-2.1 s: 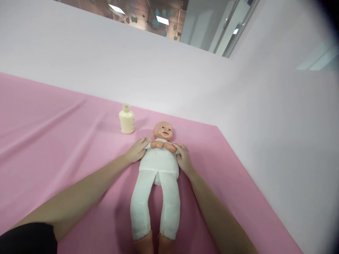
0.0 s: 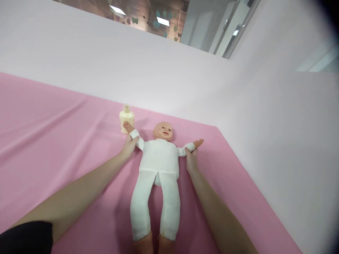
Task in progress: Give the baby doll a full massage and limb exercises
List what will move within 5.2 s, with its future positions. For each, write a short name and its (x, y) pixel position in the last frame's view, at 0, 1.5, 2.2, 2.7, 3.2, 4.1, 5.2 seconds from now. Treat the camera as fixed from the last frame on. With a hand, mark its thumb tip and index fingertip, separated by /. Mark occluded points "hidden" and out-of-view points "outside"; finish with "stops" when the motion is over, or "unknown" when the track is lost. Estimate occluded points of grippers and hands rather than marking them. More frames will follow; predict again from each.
left hand: (138, 137)/(136, 133) (137, 134)/(132, 128) (150, 146)/(155, 138) (147, 142)/(147, 131) (136, 134)/(134, 128) (150, 145)/(151, 135) (146, 142)/(145, 130)

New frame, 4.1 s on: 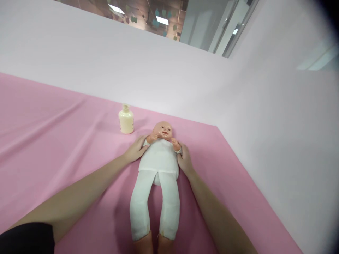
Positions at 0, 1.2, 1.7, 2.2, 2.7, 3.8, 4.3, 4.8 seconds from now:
left hand: (149, 145)/(151, 134) (146, 142)/(145, 130) (146, 142)/(145, 132) (133, 132)/(131, 128) (150, 144)/(153, 136) (136, 133)/(130, 125) (144, 139)/(143, 128) (150, 145)/(154, 136)

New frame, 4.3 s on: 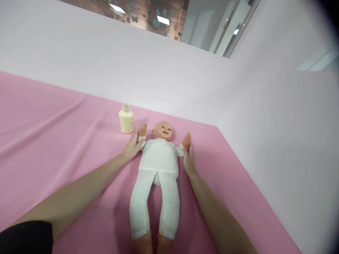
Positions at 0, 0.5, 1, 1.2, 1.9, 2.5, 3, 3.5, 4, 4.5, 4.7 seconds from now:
left hand: (144, 138)/(143, 127) (150, 145)/(154, 136) (136, 133)/(134, 126) (131, 132)/(129, 126) (149, 145)/(154, 137) (139, 135)/(138, 128) (136, 133)/(135, 130) (150, 146)/(153, 137) (143, 138)/(141, 129) (140, 136)/(138, 130) (144, 139)/(144, 129)
right hand: (185, 146)/(189, 135) (177, 152)/(175, 141) (189, 147)/(197, 139) (193, 147)/(200, 141) (176, 151)/(177, 140) (183, 147)/(190, 139) (190, 147)/(197, 140) (176, 151)/(175, 142) (182, 148)/(186, 141) (186, 147)/(191, 139) (180, 149)/(183, 140)

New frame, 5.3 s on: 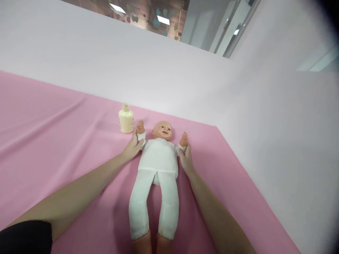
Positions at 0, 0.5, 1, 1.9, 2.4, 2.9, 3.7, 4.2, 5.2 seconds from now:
left hand: (144, 139)/(140, 126) (140, 135)/(134, 123) (150, 145)/(153, 135) (146, 141)/(146, 131) (146, 142)/(147, 131) (134, 133)/(131, 127) (146, 140)/(145, 132) (134, 133)/(131, 130) (143, 138)/(142, 129)
right hand: (180, 148)/(184, 139) (182, 148)/(186, 139) (180, 154)/(175, 142) (181, 149)/(184, 140) (180, 151)/(182, 140) (186, 149)/(195, 140) (181, 151)/(181, 141) (186, 149)/(194, 142) (181, 150)/(184, 141)

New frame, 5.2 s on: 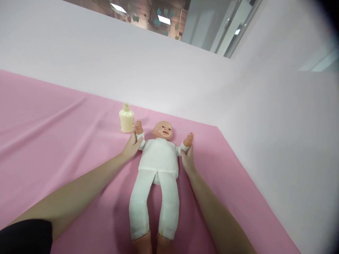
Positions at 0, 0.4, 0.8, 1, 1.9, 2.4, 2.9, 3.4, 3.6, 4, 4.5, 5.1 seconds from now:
left hand: (144, 138)/(142, 129) (138, 135)/(134, 129) (146, 141)/(147, 132) (148, 146)/(155, 138) (140, 136)/(136, 131) (147, 145)/(154, 139) (141, 137)/(139, 131) unknown
right hand: (181, 150)/(184, 141) (187, 148)/(194, 141) (182, 150)/(184, 141) (179, 154)/(174, 143) unknown

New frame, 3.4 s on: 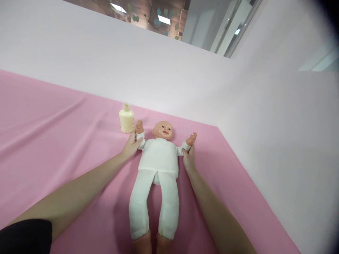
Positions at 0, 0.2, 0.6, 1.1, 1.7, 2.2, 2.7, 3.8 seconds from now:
right hand: (183, 149)/(188, 140) (179, 150)/(179, 141) (181, 149)/(183, 142) (184, 148)/(190, 140) (179, 152)/(176, 142) (185, 148)/(194, 139) (180, 150)/(181, 142) (179, 148)/(189, 139)

